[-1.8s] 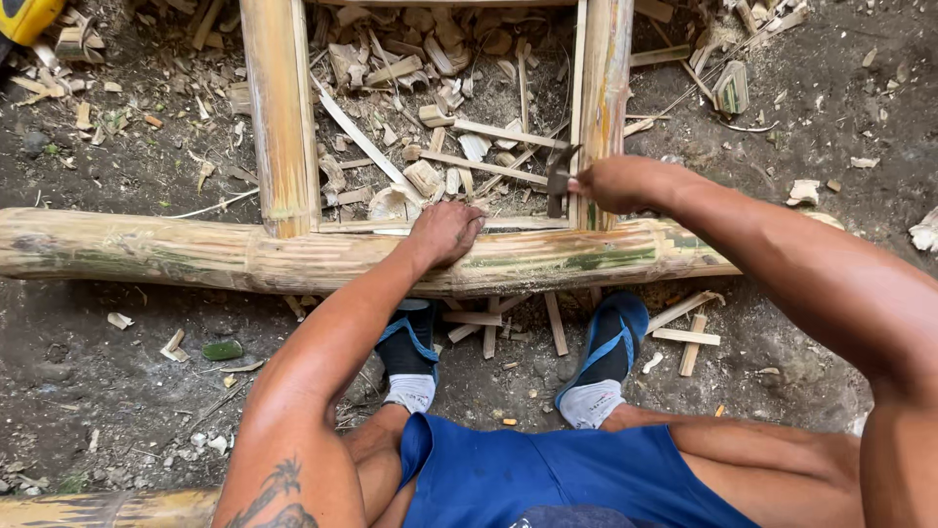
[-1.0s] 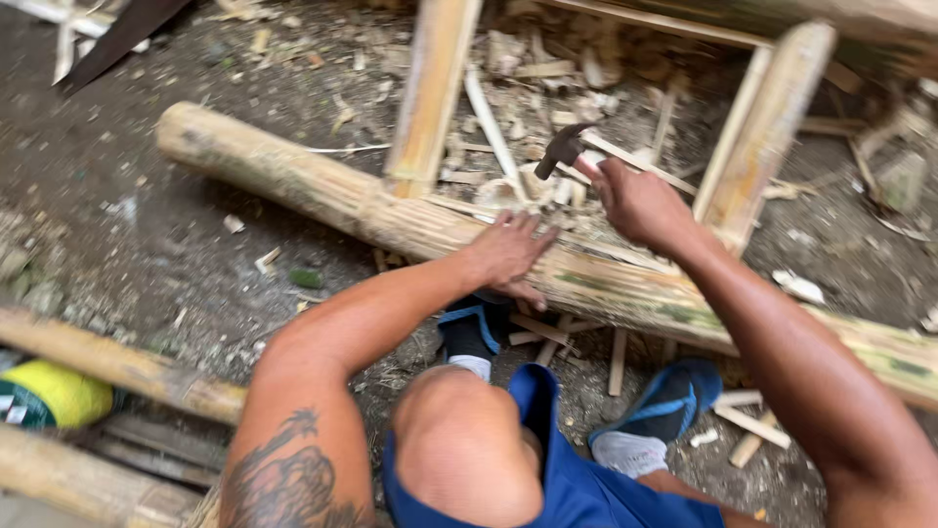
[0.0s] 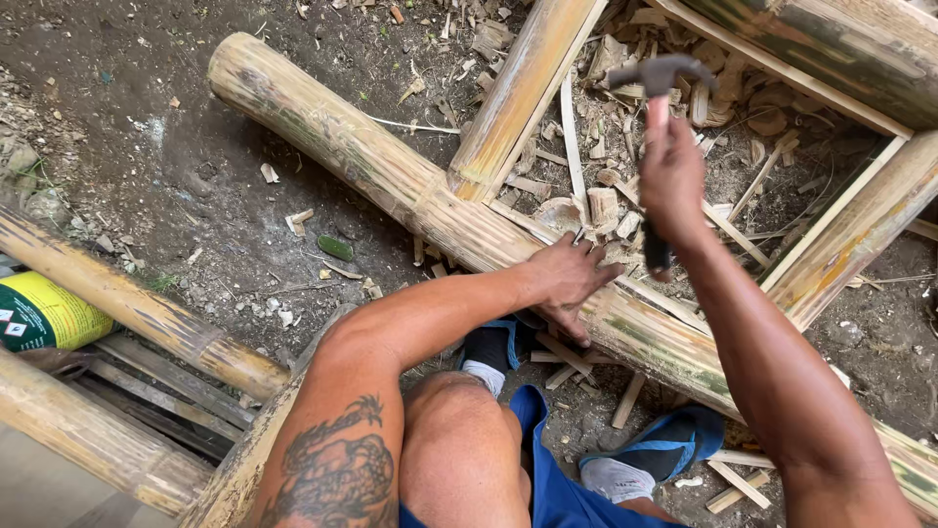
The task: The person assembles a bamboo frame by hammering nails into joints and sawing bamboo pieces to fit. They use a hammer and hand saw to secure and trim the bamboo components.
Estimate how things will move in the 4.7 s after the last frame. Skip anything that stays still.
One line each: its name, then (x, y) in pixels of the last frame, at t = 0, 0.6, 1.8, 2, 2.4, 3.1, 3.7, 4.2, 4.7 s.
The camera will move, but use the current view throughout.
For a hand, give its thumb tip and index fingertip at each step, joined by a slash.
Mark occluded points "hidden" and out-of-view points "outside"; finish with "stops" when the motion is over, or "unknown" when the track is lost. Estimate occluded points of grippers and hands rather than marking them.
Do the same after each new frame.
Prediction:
claw hammer: (658, 139) (653, 159) (578, 206) (575, 209) (843, 290) (802, 324) (913, 297) (786, 310) (814, 255)
left hand: (581, 349)/(617, 263) (580, 347)/(622, 261) (572, 344)/(602, 267) (580, 345)/(617, 263) (613, 368)/(654, 279) (622, 368)/(644, 280) (622, 369)/(648, 280) (621, 368)/(647, 280) (565, 346)/(594, 251)
right hand: (649, 133)/(642, 138) (642, 157)/(639, 150) (570, 197)/(572, 200) (568, 215)/(567, 205) (847, 286)/(851, 289) (843, 291)/(837, 301) (854, 287)/(844, 297) (774, 321)/(776, 318) (810, 251)/(802, 261)

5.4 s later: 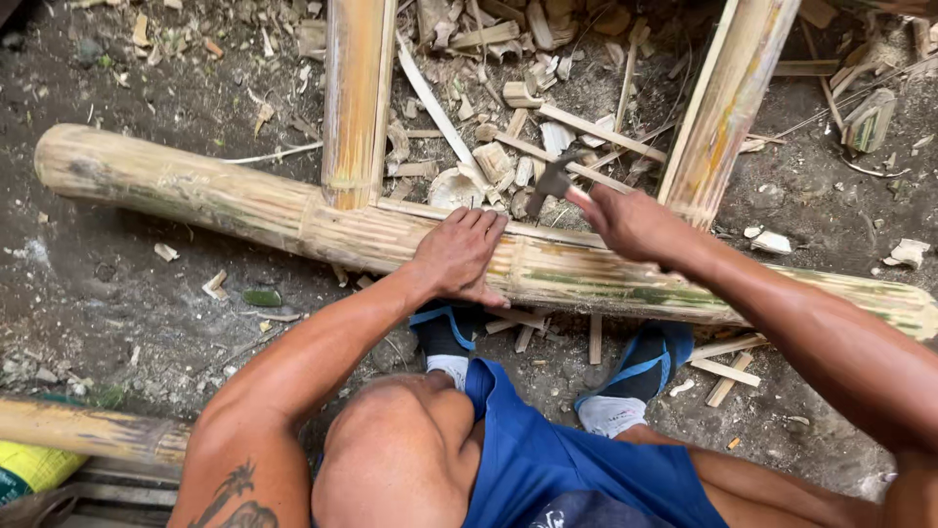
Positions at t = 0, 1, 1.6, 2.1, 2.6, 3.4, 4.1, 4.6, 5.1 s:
claw hammer: (594, 205) (656, 126) (584, 76) (527, 128) (594, 97) (533, 144) (615, 116) (611, 104) (614, 107)
left hand: (504, 314)/(496, 216) (497, 310)/(493, 223) (441, 292)/(422, 198) (435, 289)/(418, 195) (441, 289)/(425, 201) (441, 291)/(425, 199) outside outside outside
right hand: (602, 190)/(600, 193) (615, 166)/(626, 190) (565, 73)/(560, 104) (544, 145)/(533, 144) (582, 62)/(560, 84) (521, 138)/(544, 162) (604, 108)/(625, 107) (610, 114)/(612, 128) (606, 114)/(612, 126)

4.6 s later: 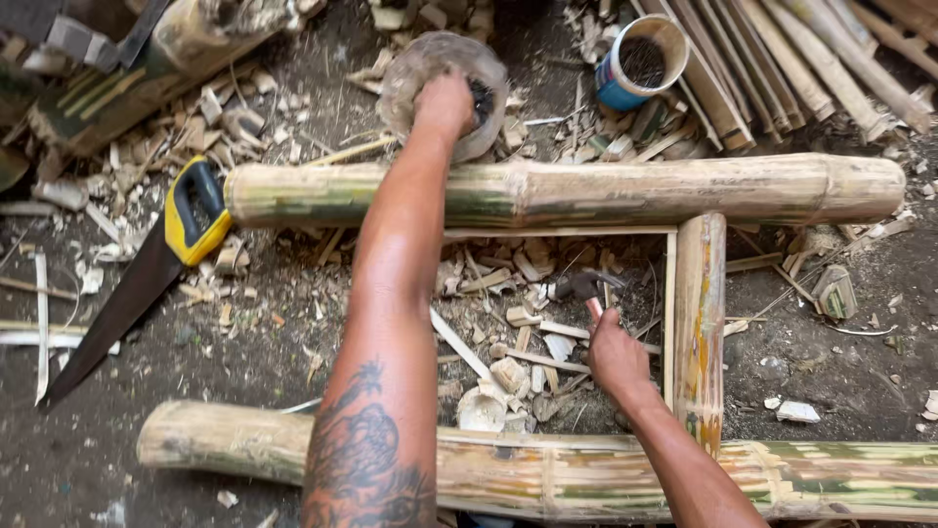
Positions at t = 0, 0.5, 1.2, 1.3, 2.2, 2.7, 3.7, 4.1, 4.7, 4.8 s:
claw hammer: (598, 315) (601, 317) (598, 322) (597, 322) (604, 370) (599, 358) (614, 367) (586, 399) (641, 340) (579, 424)
left hand: (462, 100)/(460, 83) (468, 82)/(474, 96) (435, 135)/(443, 147) (439, 125)/(442, 138) (543, 418)/(542, 412) (544, 421)/(542, 413) (544, 423)/(542, 416) (543, 423)/(542, 415) (504, 415)/(491, 429) (503, 414)/(491, 427)
right hand: (599, 324)/(604, 333) (596, 325)/(604, 331) (588, 332)/(604, 332) (588, 330)/(603, 328) (600, 375)/(596, 345) (592, 363)/(587, 335) (580, 376)/(572, 353) (583, 406)/(574, 385) (621, 339)/(624, 296) (592, 405)/(582, 383)

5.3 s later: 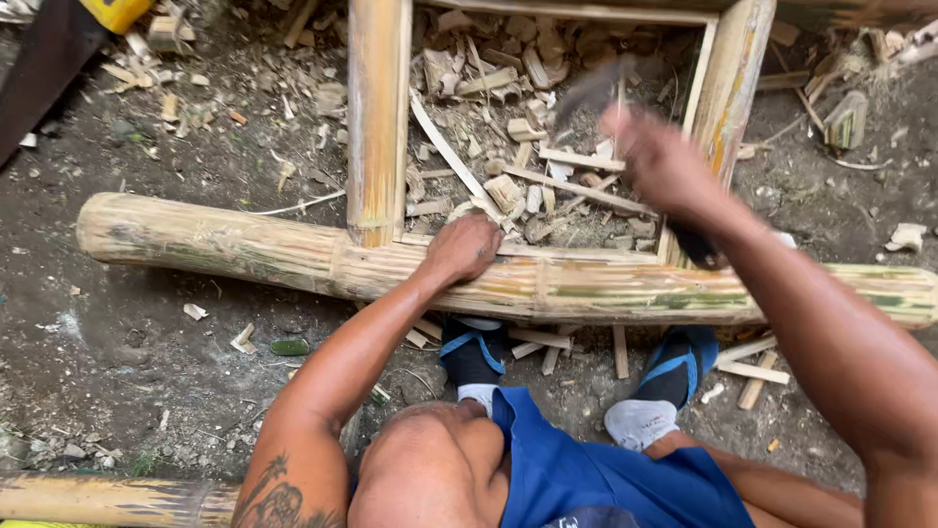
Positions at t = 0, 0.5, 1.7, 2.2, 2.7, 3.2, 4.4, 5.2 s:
claw hammer: (638, 154) (604, 200) (728, 130) hidden hidden hidden hidden outside
left hand: (495, 231)/(481, 247) (492, 231)/(478, 253) (515, 238)/(505, 226) outside outside unknown
right hand: (627, 148)/(620, 137) (597, 161)/(591, 136) (712, 149)/(723, 106) unknown

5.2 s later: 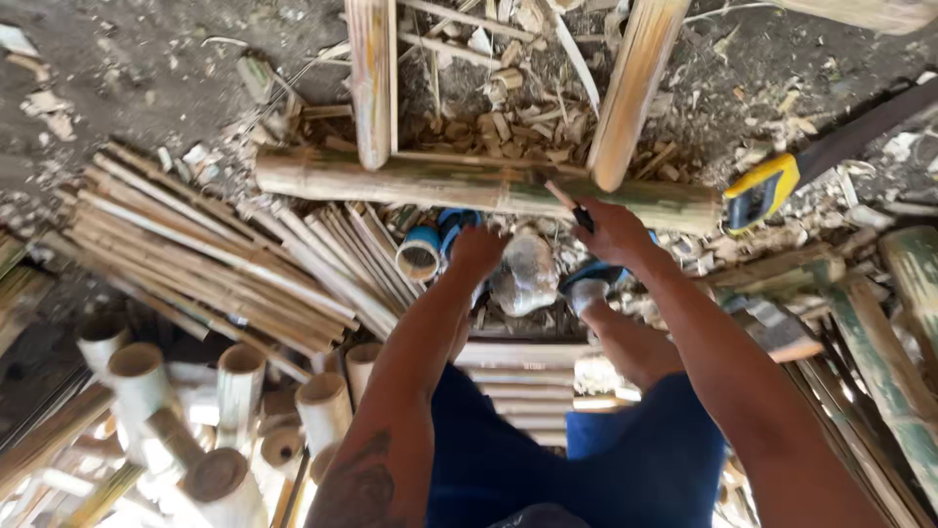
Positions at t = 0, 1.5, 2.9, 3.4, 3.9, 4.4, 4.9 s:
claw hammer: (569, 204) (612, 180) (612, 180) (605, 169) (615, 152) (748, 260) (729, 256)
short bamboo block: hidden (730, 406) (740, 350) (589, 239) (626, 244) hidden hidden
left hand: (498, 246)/(510, 235) (554, 221)/(570, 167) (725, 336)/(767, 337) (573, 244)/(583, 218) (613, 252)/(628, 229) (687, 211)/(698, 188) (690, 212)/(700, 188)
right hand: (573, 229)/(575, 199) (643, 235)/(659, 190) (711, 333)/(738, 336) (620, 186)/(631, 164) (630, 189)/(637, 176) (731, 277)/(743, 269) (721, 273)/(725, 270)

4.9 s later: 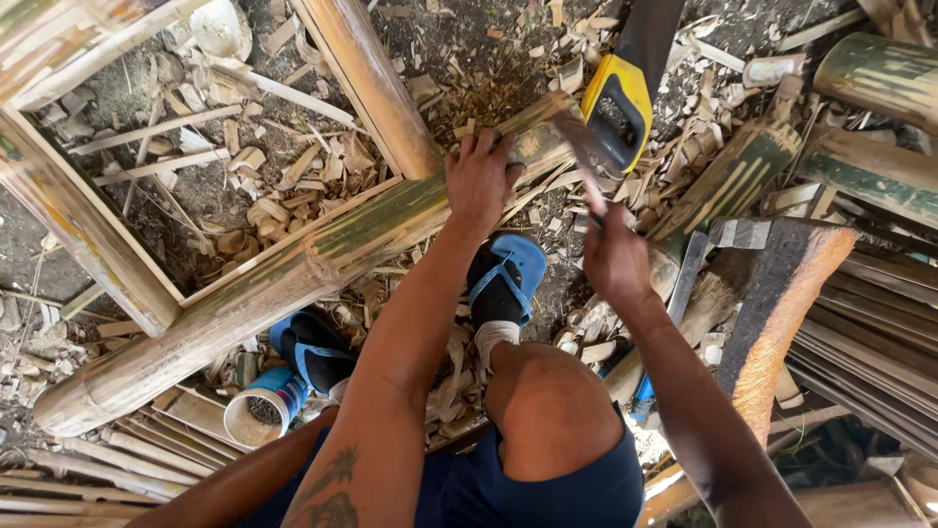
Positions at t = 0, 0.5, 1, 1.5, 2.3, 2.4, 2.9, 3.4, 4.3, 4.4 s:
claw hammer: (592, 188) (591, 181) (596, 251) hidden hidden hidden hidden hidden hidden hidden
machete with blue handle: (676, 305) (676, 305) (676, 305) (677, 315) (226, 277) (214, 316) (236, 324) (232, 325) (284, 276) (279, 279)
long split bamboo slat: hidden hidden hidden hidden (203, 503) (203, 503) (188, 506) (206, 502) outside outside
left hand: (519, 173)/(508, 141) (518, 162)/(508, 131) (456, 216)/(473, 173) (316, 303)/(311, 269) (113, 470)/(123, 461) (169, 479)/(181, 472) (209, 505)/(170, 518) (224, 506)/(209, 498) (244, 504)/(223, 507) (205, 523)/(194, 516)
right hand: (595, 213)/(602, 208) (593, 209)/(603, 206) (594, 286)/(616, 259) (626, 355)/(683, 337) (285, 309)/(260, 269) (276, 334)/(246, 297) (302, 343)/(272, 316) (293, 334)/(267, 313) (349, 282)/(346, 255) (348, 284)/(345, 257)

